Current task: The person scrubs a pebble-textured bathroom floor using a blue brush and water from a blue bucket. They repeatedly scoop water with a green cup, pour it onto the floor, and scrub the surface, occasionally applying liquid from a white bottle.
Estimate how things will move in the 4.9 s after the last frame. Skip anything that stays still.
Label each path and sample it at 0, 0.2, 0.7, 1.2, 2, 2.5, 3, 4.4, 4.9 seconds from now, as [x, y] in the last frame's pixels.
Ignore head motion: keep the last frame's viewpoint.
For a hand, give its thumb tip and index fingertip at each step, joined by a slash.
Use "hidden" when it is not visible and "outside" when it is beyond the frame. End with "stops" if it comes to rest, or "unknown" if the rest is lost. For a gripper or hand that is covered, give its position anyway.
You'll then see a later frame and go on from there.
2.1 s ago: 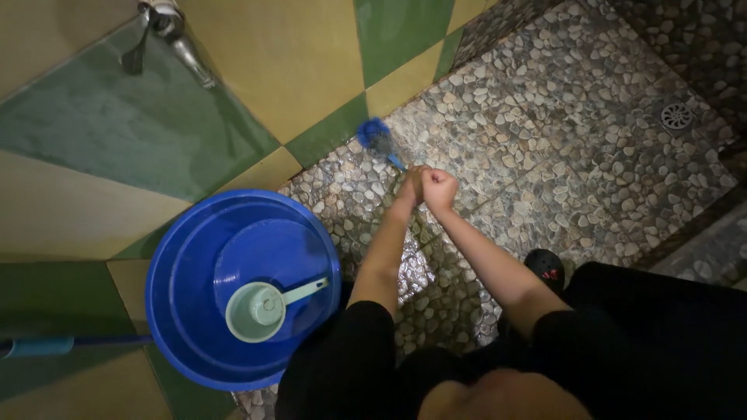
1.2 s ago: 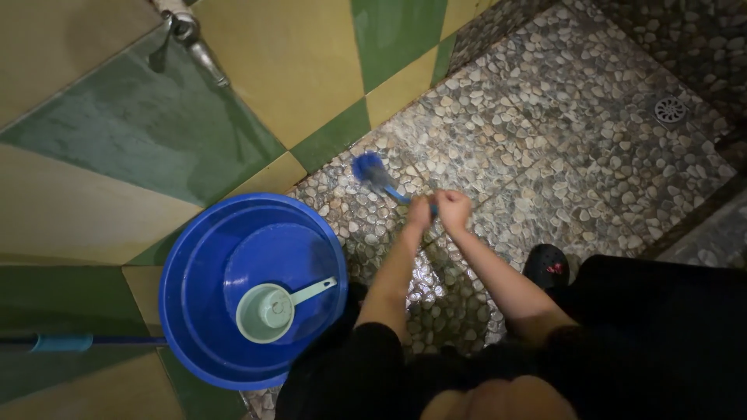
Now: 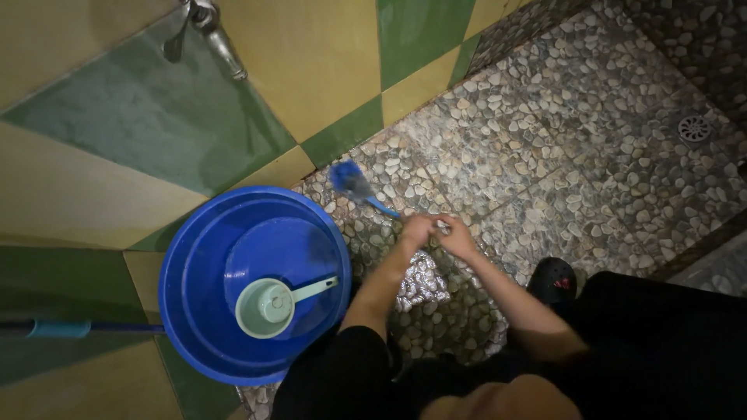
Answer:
blue long-handled scrub brush: [378, 205] [448, 184] [421, 162] [415, 270] [461, 268] [420, 281] [386, 296] [410, 293] [455, 282]
left hand: [434, 230]/[437, 224] [492, 209]/[501, 205] [457, 191]/[457, 187] [468, 275]/[467, 279] [509, 292]/[507, 293] [477, 290]/[473, 292] [446, 314]/[441, 310] [460, 310]/[459, 305] [488, 277]/[497, 281]
right hand: [430, 229]/[433, 218] [487, 226]/[490, 212] [441, 196]/[445, 192] [463, 304]/[466, 295] [498, 304]/[502, 300] [473, 295]/[478, 290] [438, 315]/[437, 310] [456, 316]/[457, 313] [484, 296]/[486, 294]

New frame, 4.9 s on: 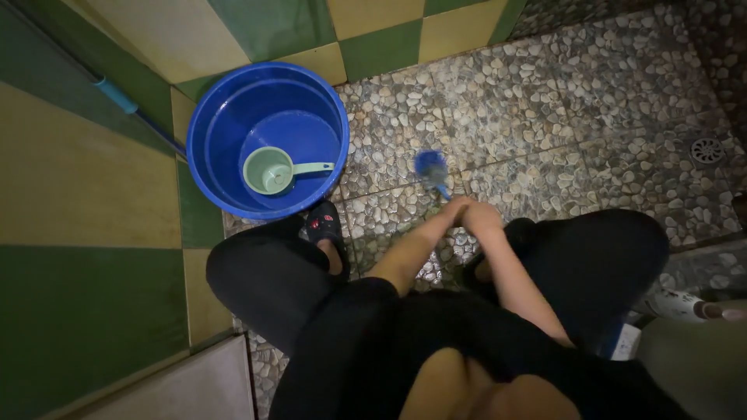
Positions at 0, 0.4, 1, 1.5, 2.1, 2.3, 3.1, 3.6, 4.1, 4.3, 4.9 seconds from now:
blue long-handled scrub brush: [444, 194] [380, 206] [379, 187] [356, 98] [416, 162] [391, 142] [416, 137] [404, 138] [411, 130] [381, 95] [445, 145]
left hand: [475, 193]/[481, 200] [418, 229]/[414, 226] [422, 213]/[421, 207] [392, 118]/[389, 115] [466, 169]/[467, 166] [436, 148]/[433, 150] [462, 154]/[461, 155] [450, 157]/[452, 158] [455, 152]/[459, 149] [424, 115]/[425, 115] [494, 173]/[488, 175]
right hand: [465, 214]/[467, 215] [416, 234]/[416, 231] [407, 210]/[409, 199] [378, 119]/[383, 129] [466, 141]/[462, 150] [429, 125]/[427, 127] [464, 136]/[463, 139] [470, 141]/[465, 147] [464, 142]/[460, 141] [425, 113]/[423, 115] [496, 156]/[494, 155]

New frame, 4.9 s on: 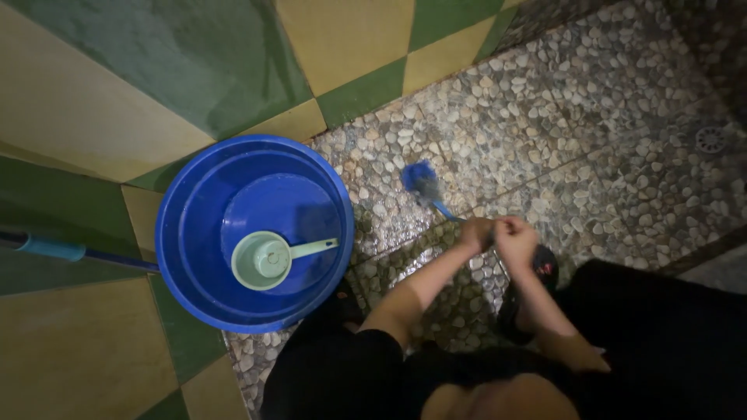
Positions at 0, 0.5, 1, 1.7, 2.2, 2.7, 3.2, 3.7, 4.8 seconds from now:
blue long-handled scrub brush: [444, 210] [403, 151] [474, 215] [416, 182] [449, 220] [493, 213] [591, 215] [597, 241] [336, 245]
blue plastic bucket: [254, 233] [254, 233] [254, 233] [254, 233] [258, 235] [303, 216] [404, 168] [498, 127] [506, 114]
left hand: [500, 232]/[494, 233] [449, 176]/[451, 173] [531, 252]/[530, 250] [460, 219]/[466, 214] [372, 209]/[334, 195] [393, 206]/[387, 197] [486, 191]/[484, 184] [533, 199]/[541, 190] [376, 263]/[362, 260]
right hand: [502, 222]/[499, 220] [457, 163]/[454, 167] [550, 244]/[544, 243] [460, 225]/[463, 210] [491, 237]/[498, 232] [534, 235]/[543, 233] [629, 256]/[635, 256] [632, 271]/[635, 269] [377, 289]/[375, 276]

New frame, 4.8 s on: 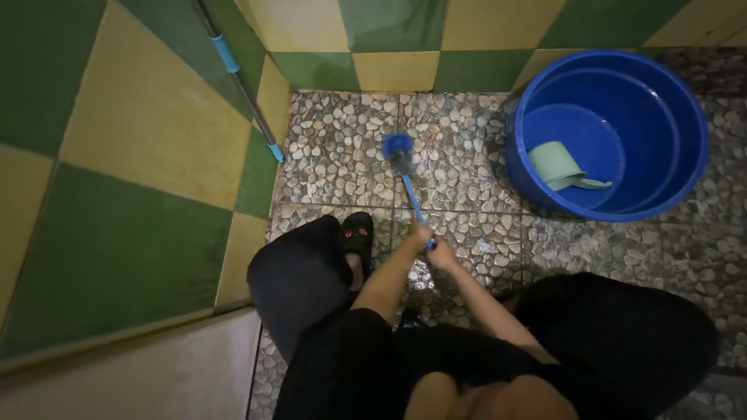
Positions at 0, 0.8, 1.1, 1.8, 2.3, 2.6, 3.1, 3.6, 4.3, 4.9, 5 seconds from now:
blue long-handled scrub brush: [409, 187] [422, 200] stops
pale green cup with handle: [556, 165] [556, 179] [566, 170] [566, 90] [410, 82] [427, 64] [659, 132] [642, 144] [598, 92] [334, 105] [324, 107]
left hand: [430, 223]/[418, 216] [531, 192]/[536, 164] [531, 195]/[537, 167] [449, 181]/[444, 162] [418, 168]/[408, 160] [419, 166]/[408, 160] [511, 187]/[504, 168] [495, 203]/[495, 184] [494, 180]/[488, 162] [336, 173]/[341, 173] [332, 175]/[337, 173]
right hand: [424, 241]/[426, 232] [584, 191]/[600, 180] [597, 168]/[605, 165] [574, 104]/[593, 95] [411, 115]/[414, 92] [424, 107]/[427, 85] [630, 157]/[658, 149] [614, 158]/[625, 153] [597, 153]/[610, 126] [391, 151]/[374, 123] [383, 155]/[366, 129]

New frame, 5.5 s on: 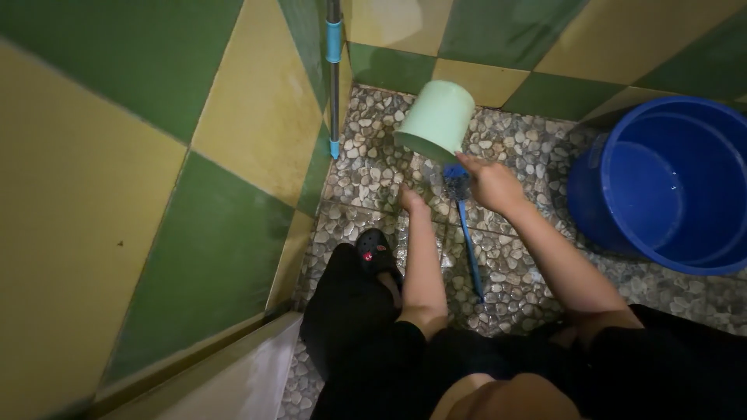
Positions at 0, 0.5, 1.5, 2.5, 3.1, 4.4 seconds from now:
pale green cup with handle: [435, 120] [605, 139] [613, 164] stops
white pump bottle: hidden hidden outside outside outside [466, 105]
left hand: [400, 180]/[406, 177] [461, 173]/[456, 171] [642, 212]/[641, 201] outside [673, 218]/[665, 146] [488, 143]/[466, 129]
right hand: [481, 180]/[457, 153] [596, 202]/[610, 174] outside outside outside [456, 55]/[472, 31]

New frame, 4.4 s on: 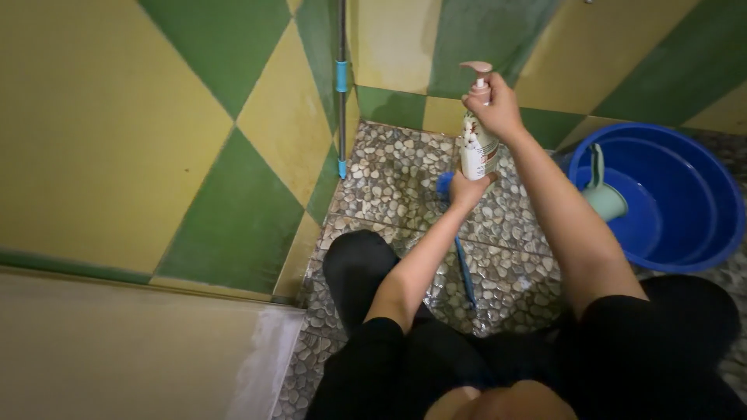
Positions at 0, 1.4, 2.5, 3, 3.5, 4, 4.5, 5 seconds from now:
blue long-handled scrub brush: [459, 245] [459, 245] [459, 245] [467, 219] [453, 197] [431, 217] [444, 233] [412, 173]
white pump bottle: [476, 138] outside outside hidden hidden hidden hidden hidden
left hand: [495, 175]/[474, 164] outside [528, 188]/[524, 165] [432, 156]/[419, 136] [429, 192]/[422, 174] [446, 253]/[450, 246] [437, 241]/[436, 234] [436, 238]/[440, 228]
right hand: [465, 98]/[478, 79] outside [522, 200]/[530, 191] [467, 278]/[476, 272] [467, 245]/[467, 229] [447, 243]/[447, 238] [468, 261]/[470, 258] [432, 192]/[432, 191]

